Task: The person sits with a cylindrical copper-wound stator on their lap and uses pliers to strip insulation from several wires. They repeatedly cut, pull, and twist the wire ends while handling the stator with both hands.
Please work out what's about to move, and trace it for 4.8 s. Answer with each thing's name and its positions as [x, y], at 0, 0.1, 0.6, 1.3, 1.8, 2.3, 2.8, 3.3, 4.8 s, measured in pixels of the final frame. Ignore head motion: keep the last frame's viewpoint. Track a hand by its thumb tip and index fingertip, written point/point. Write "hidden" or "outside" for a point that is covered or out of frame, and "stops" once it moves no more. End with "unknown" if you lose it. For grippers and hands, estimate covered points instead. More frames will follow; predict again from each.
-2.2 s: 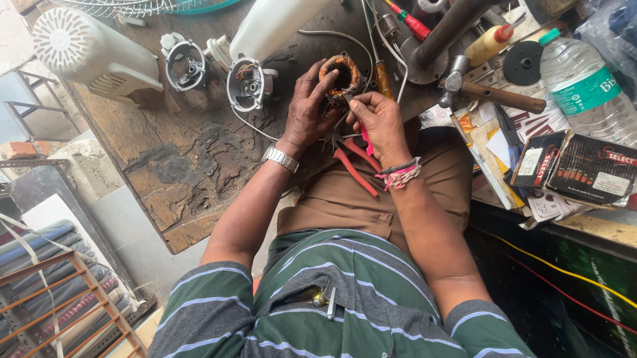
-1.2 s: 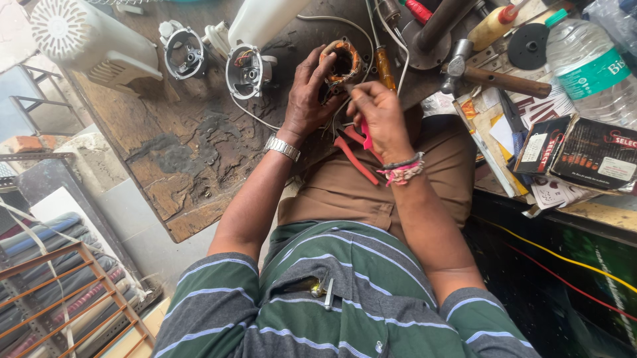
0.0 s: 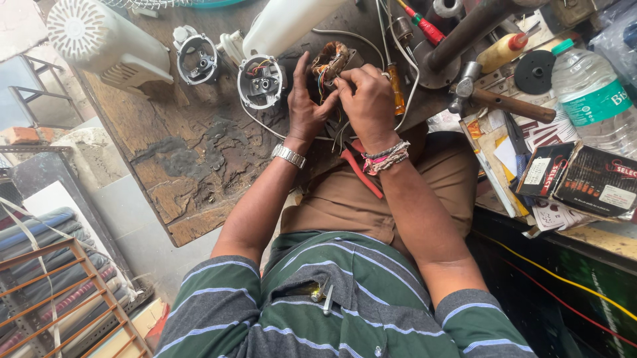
copper-wound stator with lead wires: [335, 66] [336, 64] [332, 65] [336, 71] [340, 77] [343, 80] [343, 80] [342, 79] [349, 83]
left hand: [339, 91]/[304, 51] [338, 91]/[304, 52] [339, 93]/[305, 53] [344, 99]/[308, 57] [349, 105]/[318, 60] [347, 109]/[325, 62] [348, 107]/[326, 63] [344, 108]/[328, 65] [345, 112]/[333, 72]
right hand: [336, 79]/[343, 78] [334, 81]/[343, 82] [333, 77]/[344, 64] [348, 80]/[355, 81] [359, 83]/[360, 64] [362, 89]/[364, 77] [351, 94]/[352, 80] [354, 82]/[360, 78] [373, 86]/[372, 85]

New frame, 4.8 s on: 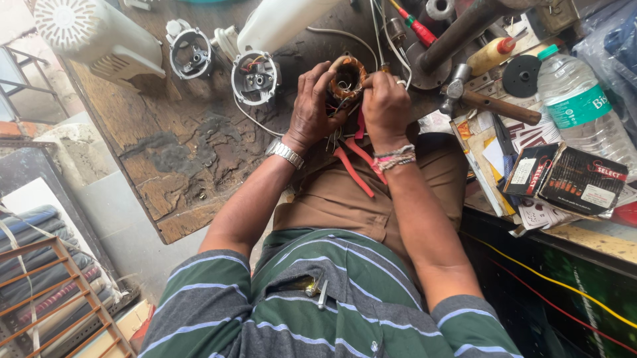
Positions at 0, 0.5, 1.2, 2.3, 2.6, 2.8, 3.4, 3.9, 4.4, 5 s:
pink-handled utility knife: [360, 121] [360, 121] [369, 112] [366, 103] [363, 101] [363, 100] [361, 100] [368, 100] [356, 103] [361, 98]
left hand: [341, 109]/[330, 68] [345, 105]/[329, 62] [347, 103]/[330, 59] [342, 105]/[324, 54] stops
right hand: [369, 84]/[368, 82] [356, 93]/[364, 77] [358, 118]/[375, 103] [361, 103]/[356, 108] [359, 101]/[355, 107] [358, 100]/[356, 103] [355, 100]/[354, 109] [361, 101]/[357, 110] [349, 103]/[348, 114] [357, 97]/[356, 109]

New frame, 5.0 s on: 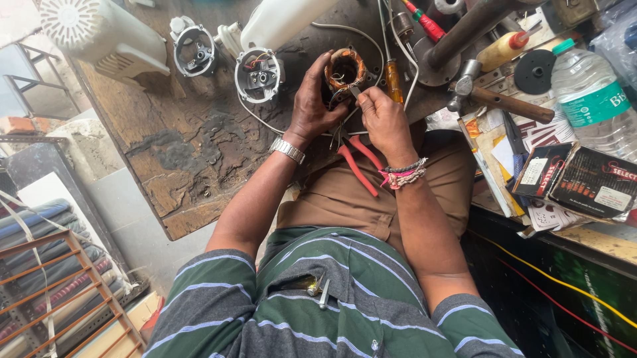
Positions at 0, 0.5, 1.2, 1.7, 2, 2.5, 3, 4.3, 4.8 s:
pink-handled utility knife: [358, 97] [357, 99] [367, 102] [357, 100] [366, 96] [356, 86] [400, 60] [379, 90] [377, 94]
left hand: [344, 101]/[325, 54] [350, 103]/[327, 54] [349, 101]/[328, 54] [351, 101]/[326, 53] [347, 102]/[328, 53] [345, 102]/[327, 53] [347, 103]/[327, 56] [347, 101]/[332, 54] [338, 104]/[323, 90]
right hand: [360, 94]/[360, 106] [357, 94]/[355, 107] [368, 103]/[364, 111] [356, 97]/[353, 106] [365, 89]/[366, 90] [355, 91]/[356, 79] [393, 46]/[397, 44] [381, 92]/[378, 86] [376, 97]/[370, 99]

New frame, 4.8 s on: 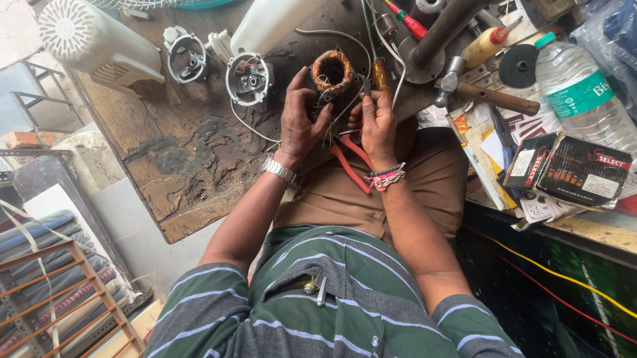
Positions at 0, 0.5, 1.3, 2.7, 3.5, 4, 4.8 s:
left hand: [329, 106]/[314, 93] [328, 94]/[327, 87] [329, 86]/[327, 77] [348, 131]/[359, 113] [336, 87]/[334, 89] [340, 93]/[338, 67] [350, 116]/[348, 109]
right hand: [366, 98]/[360, 99] [362, 98]/[358, 99] [363, 100]/[358, 101] [366, 99]/[363, 100] [363, 98]/[361, 96] [357, 109]/[368, 79] [355, 109]/[352, 97]

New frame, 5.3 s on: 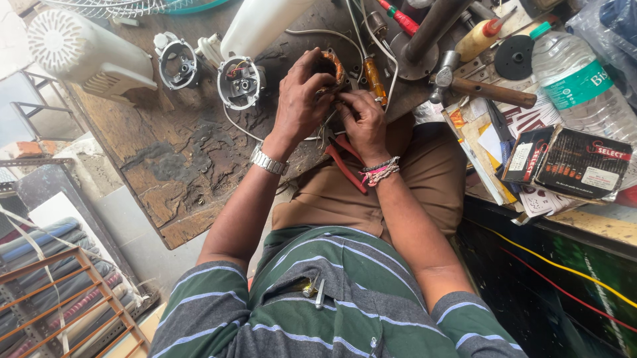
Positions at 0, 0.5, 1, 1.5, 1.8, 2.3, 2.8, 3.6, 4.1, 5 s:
left hand: [330, 96]/[331, 76] [329, 99]/[331, 78] [330, 99]/[324, 74] [335, 96]/[328, 86] [336, 96]/[329, 85] [336, 98]/[325, 87] [320, 109]/[305, 85] [347, 121]/[337, 114] [330, 81]/[337, 76] [334, 67]/[331, 61]

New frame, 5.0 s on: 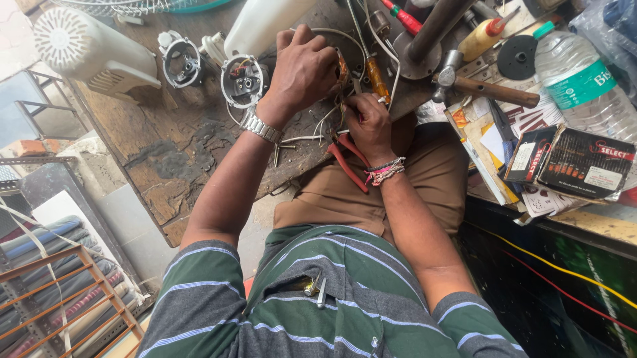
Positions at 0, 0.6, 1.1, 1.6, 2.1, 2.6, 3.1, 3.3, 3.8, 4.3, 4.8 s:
left hand: [335, 68]/[333, 61] [339, 86]/[340, 80] [348, 90]/[334, 88] [327, 96]/[333, 84] [327, 93]/[329, 85] [328, 93]/[327, 86] [327, 93]/[326, 86] [330, 89]/[326, 83] [330, 91]/[325, 84] [329, 91]/[329, 87] [337, 75]/[335, 66]

